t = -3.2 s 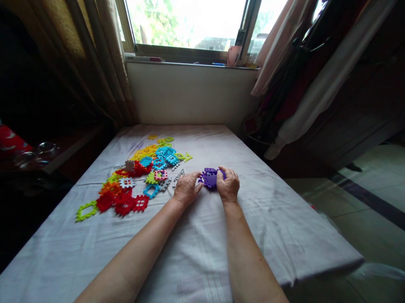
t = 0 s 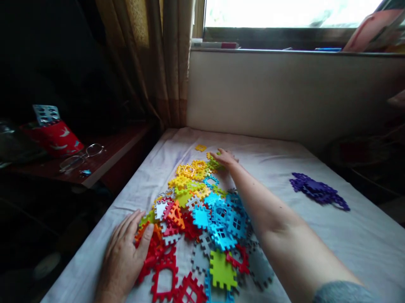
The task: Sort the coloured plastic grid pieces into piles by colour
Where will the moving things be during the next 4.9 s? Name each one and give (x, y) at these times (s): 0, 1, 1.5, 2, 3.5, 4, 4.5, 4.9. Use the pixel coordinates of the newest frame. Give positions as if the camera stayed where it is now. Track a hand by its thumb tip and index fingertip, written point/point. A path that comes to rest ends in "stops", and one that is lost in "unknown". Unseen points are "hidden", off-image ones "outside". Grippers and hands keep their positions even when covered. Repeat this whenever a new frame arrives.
heap of mixed-colour grid pieces: (193, 219) (195, 231) (199, 229) (202, 231) (197, 228) stops
solid grey square piece: (261, 268) (261, 268) (260, 268) hidden hidden (263, 264) (263, 264) (270, 267)
grey open grid piece: hidden hidden hidden hidden (220, 296) (313, 264) (354, 302) (354, 302)
left hand: (147, 229)/(144, 213) (168, 235)/(165, 207) (184, 274)/(179, 238) (180, 269)/(181, 252) (157, 240)/(153, 221) (158, 238)/(151, 224) stops
right hand: (210, 153)/(217, 150) (221, 227)/(214, 213) (271, 271)/(256, 256) (243, 294)/(235, 274) (218, 289)/(219, 274) (310, 261)/(303, 252) (280, 268)/(279, 256) (271, 274)/(271, 259)

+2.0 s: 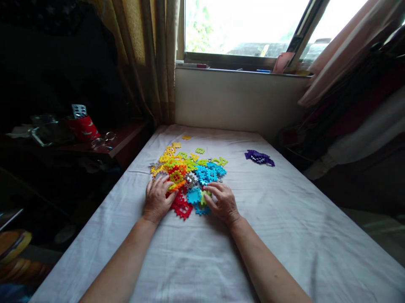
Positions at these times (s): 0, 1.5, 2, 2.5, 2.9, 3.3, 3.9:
solid grey square piece: hidden hidden (219, 188) (219, 188) (222, 188) (247, 186) (249, 187)
grey open grid piece: hidden (194, 194) (239, 178) (251, 188) (251, 188) hidden hidden
left hand: (174, 191)/(174, 186) (159, 184)/(156, 176) stops
right hand: (205, 194)/(203, 190) (194, 197)/(195, 192) (239, 180)/(238, 178) (228, 189)/(229, 185) (223, 192)/(225, 187) (247, 188)/(250, 186) (198, 184)/(201, 175)

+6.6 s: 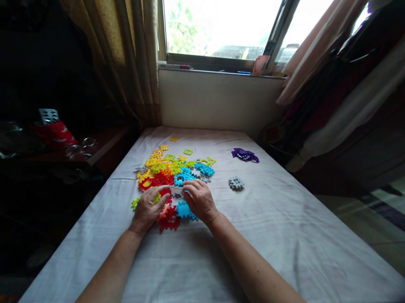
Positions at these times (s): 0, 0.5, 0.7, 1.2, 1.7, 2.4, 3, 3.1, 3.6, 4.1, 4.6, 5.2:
heap of mixed-colour grid pieces: (168, 185) (168, 185) (168, 185) (168, 185) (168, 184) (162, 187) stops
solid grey square piece: (176, 189) (241, 182) (240, 184) hidden hidden hidden hidden hidden hidden hidden hidden hidden
grey triangular grid piece: (139, 170) (139, 168) (141, 170) (171, 176) (231, 180) (235, 182) hidden hidden hidden hidden hidden hidden
grey square grid piece: hidden hidden hidden hidden hidden (192, 195) (193, 196) (197, 191) (238, 179) stops
left hand: (167, 195)/(167, 188) (139, 170)/(137, 167) (141, 171)/(139, 170) (169, 178)/(167, 176) (210, 201)/(206, 182) (180, 196)/(174, 184) (168, 194)/(163, 186) (167, 193)/(162, 185) (158, 191)/(161, 181) (168, 193)/(169, 184) (167, 196)/(163, 183) (172, 199)/(173, 194)
right hand: (184, 191)/(181, 191) (248, 182)/(245, 179) (247, 183)/(245, 181) (234, 181)/(230, 178) (235, 178)/(234, 173) (240, 180)/(237, 178) (195, 201)/(196, 195) (200, 198)/(201, 190) (239, 182)/(244, 179) (217, 186)/(215, 183) (179, 194)/(171, 190) (192, 203)/(193, 198)

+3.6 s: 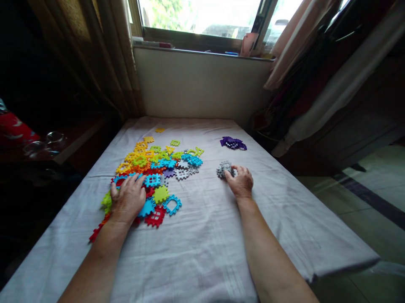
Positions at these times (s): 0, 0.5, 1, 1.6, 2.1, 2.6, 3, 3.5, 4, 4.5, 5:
grey square grid piece: hidden hidden hidden (174, 185) (214, 173) (215, 173) (215, 173) hidden hidden hidden hidden
solid grey square piece: hidden hidden (156, 181) (163, 184) (163, 184) (173, 185) (175, 185) (214, 172) hidden hidden hidden
solid grey square piece: hidden hidden hidden hidden hidden hidden hidden hidden hidden (210, 166) (224, 163)
left hand: (141, 187)/(145, 176) (153, 188)/(154, 178) (152, 191)/(148, 178) (158, 193)/(159, 188) (162, 193)/(162, 187) (171, 197)/(172, 190) (178, 211)/(174, 186) (164, 195)/(168, 185) (164, 192)/(165, 181) stops
right hand: (227, 171)/(231, 167) (205, 177)/(202, 174) (165, 187)/(157, 184) (179, 195)/(180, 191) (213, 174)/(214, 172) (185, 187)/(182, 183) (178, 193)/(177, 184) (215, 177)/(213, 169) (205, 169)/(203, 166) (209, 169)/(208, 169) (227, 164)/(226, 162)

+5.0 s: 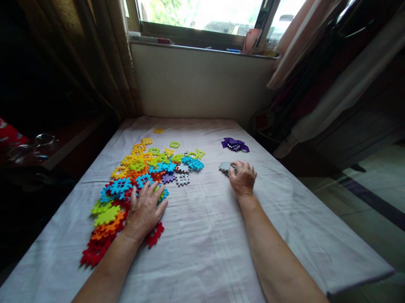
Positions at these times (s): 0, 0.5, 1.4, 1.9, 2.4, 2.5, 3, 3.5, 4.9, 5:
grey open grid piece: hidden (182, 168) (190, 167) (239, 165) (237, 166) (237, 166) hidden hidden hidden hidden
grey window grid piece: (183, 179) (183, 179) (183, 179) (183, 179) (183, 179) (181, 179) (213, 165) (247, 171) hidden hidden
right hand: (230, 168)/(229, 165) (187, 172)/(186, 168) (197, 168)/(194, 166) (246, 168)/(244, 165) (198, 178)/(195, 173) (186, 184)/(184, 176) (211, 170)/(215, 163) (246, 167)/(250, 169) (190, 157)/(189, 156) (193, 157)/(192, 156)

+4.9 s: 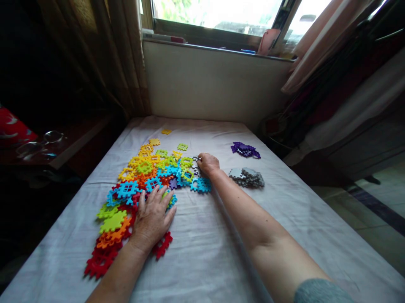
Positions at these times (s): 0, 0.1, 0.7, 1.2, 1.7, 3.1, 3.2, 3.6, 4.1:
heap of mixed-colour grid pieces: (140, 192) (140, 192) (140, 192) (140, 192) (140, 192) (157, 178) (158, 179) (155, 181) (160, 184)
small grey grid piece: (197, 159) (196, 159) (226, 169) stops
small grey grid piece: (195, 167) (195, 167) (195, 167) (196, 169) (226, 157) (231, 166) stops
left hand: (171, 206)/(173, 193) (171, 206)/(173, 193) (171, 205)/(173, 192) (171, 206)/(173, 193) (172, 206)/(173, 193) (155, 184)/(147, 173) (147, 180)/(141, 170) (125, 157)/(123, 152) unknown
right hand: (199, 161)/(197, 159) (202, 161)/(200, 160) (226, 169)/(226, 171) (198, 174)/(200, 168) (233, 160)/(228, 158) (181, 195)/(187, 174) (189, 189)/(197, 172) (190, 162)/(192, 155) (196, 154)/(193, 152)

